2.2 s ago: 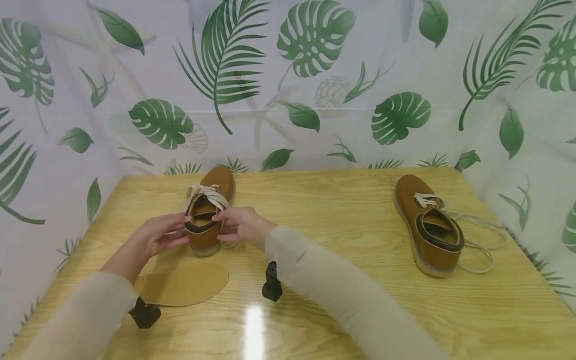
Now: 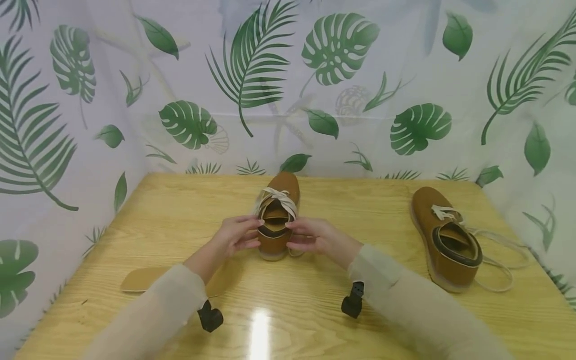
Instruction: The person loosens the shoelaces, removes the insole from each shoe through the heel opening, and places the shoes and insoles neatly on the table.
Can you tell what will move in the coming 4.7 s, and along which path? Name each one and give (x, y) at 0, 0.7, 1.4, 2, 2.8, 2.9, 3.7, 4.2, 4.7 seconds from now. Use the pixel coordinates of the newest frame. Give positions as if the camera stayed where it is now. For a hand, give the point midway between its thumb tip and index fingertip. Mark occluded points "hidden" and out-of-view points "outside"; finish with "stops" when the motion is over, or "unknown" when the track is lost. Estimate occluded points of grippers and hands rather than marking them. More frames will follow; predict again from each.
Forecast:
brown leather shoe: (279, 214) (293, 219) (302, 225) (306, 226) (306, 224) (306, 224) (310, 227) (315, 228) (318, 231)
cream shoelace: (279, 197) (292, 202) (303, 206) (305, 207) (304, 206) (304, 206) (315, 213) (318, 216) (319, 220)
left hand: (272, 217) (284, 221) (292, 225) (294, 233) (298, 237) (299, 237) (296, 235) (292, 231) (290, 226)
right hand: (300, 219) (311, 225) (318, 232) (327, 229) (330, 205) (329, 207) (336, 213) (343, 219) (348, 226)

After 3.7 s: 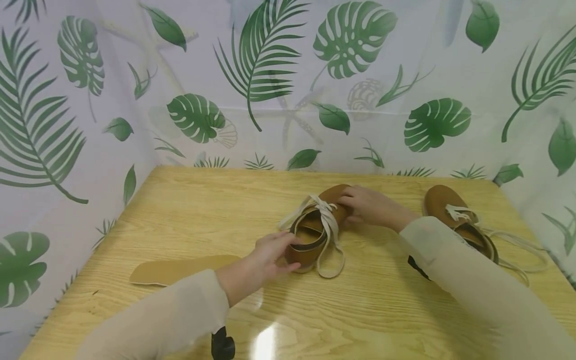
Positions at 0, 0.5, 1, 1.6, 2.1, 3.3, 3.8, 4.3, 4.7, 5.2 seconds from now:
brown leather shoe: (319, 225) (323, 226) (327, 229) (332, 233) (340, 238) (348, 245) stops
cream shoelace: (324, 210) (327, 214) (328, 218) (329, 222) (337, 226) (344, 232) stops
left hand: (304, 232) (300, 229) (298, 223) (299, 221) (305, 223) stops
right hand: (345, 210) (352, 217) (358, 224) (358, 232) (368, 237) (375, 249) (373, 249) (374, 241) (372, 225) (367, 206)

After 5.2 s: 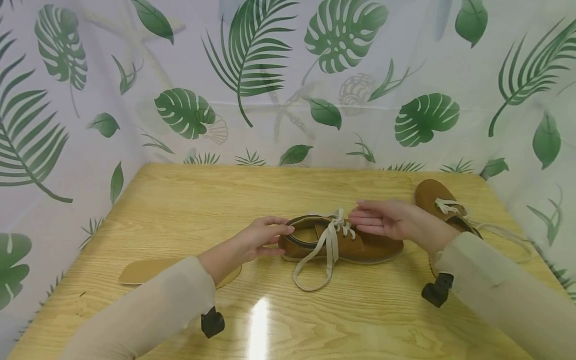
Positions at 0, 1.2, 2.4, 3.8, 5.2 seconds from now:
right hand: (359, 202) (350, 203) (354, 201) (368, 212) (337, 233)

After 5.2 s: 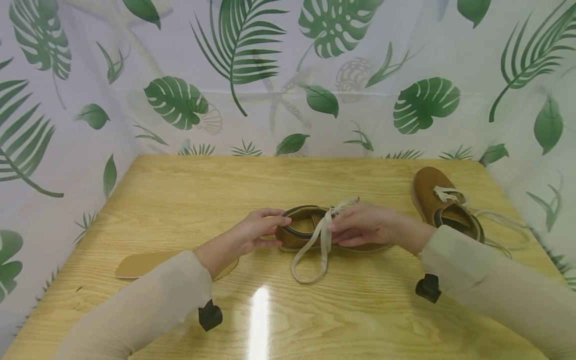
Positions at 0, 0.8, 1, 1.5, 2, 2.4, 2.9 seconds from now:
cream shoelace: (328, 220) (331, 220) (331, 220) (335, 218) (340, 215) stops
right hand: (334, 224) (337, 227) (338, 228) (353, 196) (365, 186) (375, 181) (378, 179)

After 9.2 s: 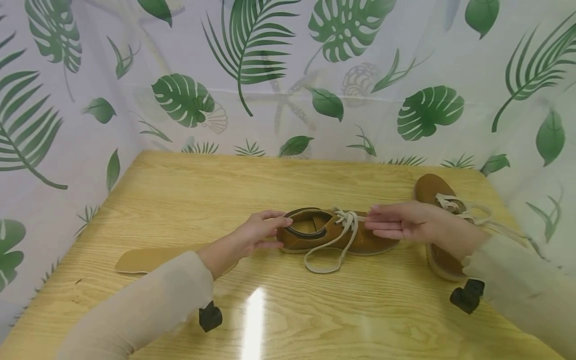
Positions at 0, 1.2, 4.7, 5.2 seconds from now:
cream shoelace: (350, 220) (359, 223) (376, 223) (376, 223)

